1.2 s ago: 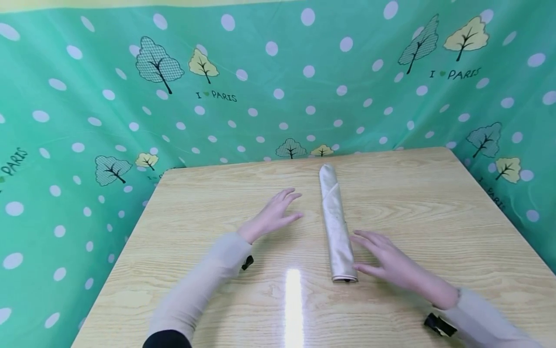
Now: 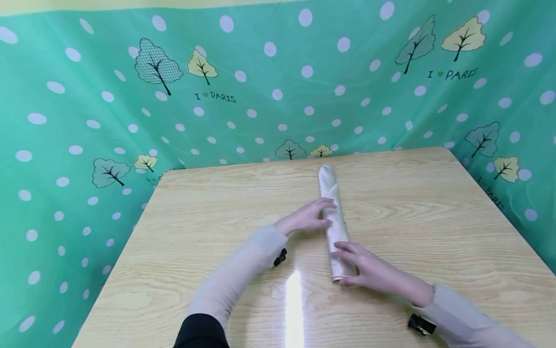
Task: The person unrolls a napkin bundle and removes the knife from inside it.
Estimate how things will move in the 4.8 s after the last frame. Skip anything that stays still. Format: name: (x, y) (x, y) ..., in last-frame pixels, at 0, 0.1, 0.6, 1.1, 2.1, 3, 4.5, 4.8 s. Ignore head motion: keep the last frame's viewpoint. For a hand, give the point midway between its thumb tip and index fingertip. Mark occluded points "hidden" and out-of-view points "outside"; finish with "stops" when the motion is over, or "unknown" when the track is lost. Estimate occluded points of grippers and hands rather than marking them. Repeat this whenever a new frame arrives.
cream satin napkin bundle: (335, 223) (336, 223) (335, 223) (339, 224) (364, 223) stops
left hand: (332, 216) (334, 217) (333, 223) (338, 223) (364, 223) stops
right hand: (334, 270) (334, 270) (334, 273) (339, 273) (370, 273) (370, 273) (370, 274) (373, 267)

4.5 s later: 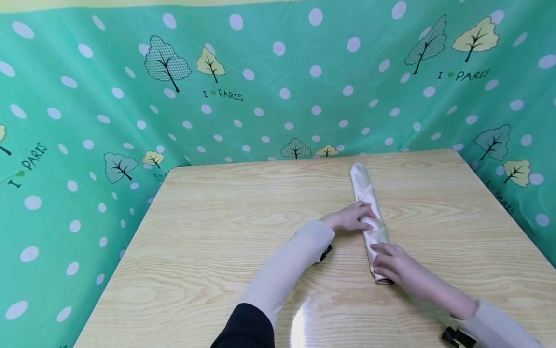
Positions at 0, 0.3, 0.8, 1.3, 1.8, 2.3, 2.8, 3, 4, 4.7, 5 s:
cream satin napkin bundle: (372, 224) (373, 224) (374, 227) (376, 228) (380, 231) (383, 235) stops
right hand: (374, 275) (378, 268) (389, 261) (412, 258) (428, 262) (446, 265) (451, 268) (450, 266) (421, 279) stops

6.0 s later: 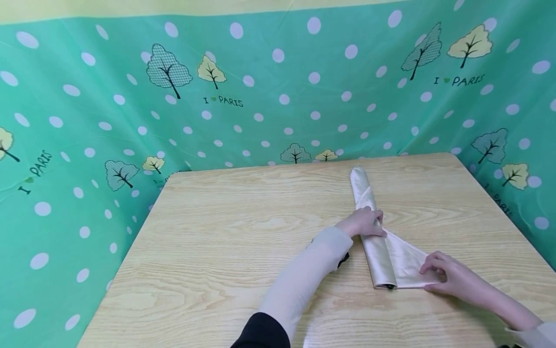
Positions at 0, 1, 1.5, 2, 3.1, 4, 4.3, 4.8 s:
cream satin napkin bundle: (381, 240) (379, 240) (377, 241) (372, 241) (368, 241) stops
left hand: (382, 231) (375, 227) (366, 224) (352, 225) (347, 225) (361, 228) (360, 228) (356, 226)

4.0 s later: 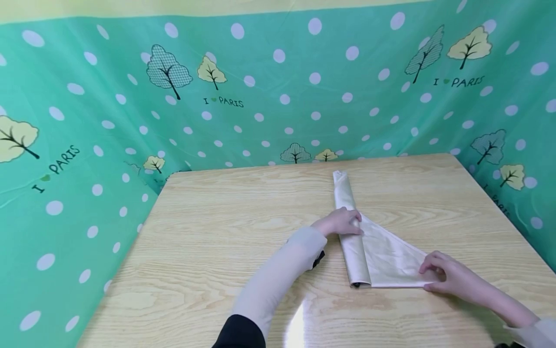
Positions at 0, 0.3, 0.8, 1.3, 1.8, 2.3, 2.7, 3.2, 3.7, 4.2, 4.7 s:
cream satin napkin bundle: (368, 242) (368, 242) (367, 242) (366, 241) (366, 241) (363, 241) (360, 241) stops
left hand: (361, 229) (360, 229) (356, 227) (351, 226) (348, 224) (337, 221) (329, 222) (324, 223) (321, 223) (329, 218) (334, 224)

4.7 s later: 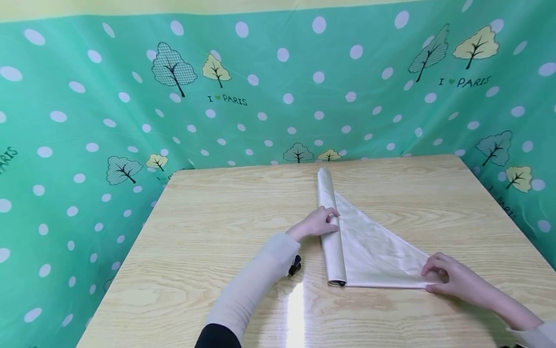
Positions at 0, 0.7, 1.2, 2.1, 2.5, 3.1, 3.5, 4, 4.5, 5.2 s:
left hand: (337, 223) (338, 226) (337, 227) (327, 222) (317, 222) (310, 223) (307, 224) (308, 217) (318, 221) (321, 228)

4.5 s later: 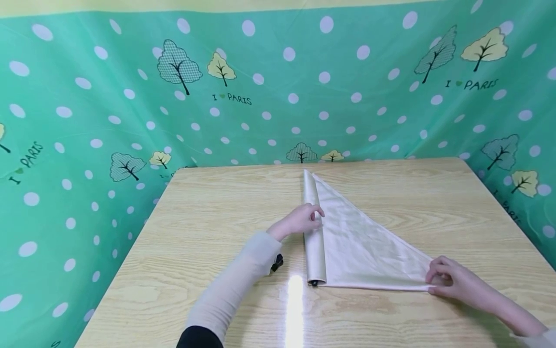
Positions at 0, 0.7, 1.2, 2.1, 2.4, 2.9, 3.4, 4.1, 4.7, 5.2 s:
left hand: (320, 222) (323, 229) (321, 230) (317, 228) (313, 227) (308, 223) (293, 221) (288, 224) (294, 223) (300, 229)

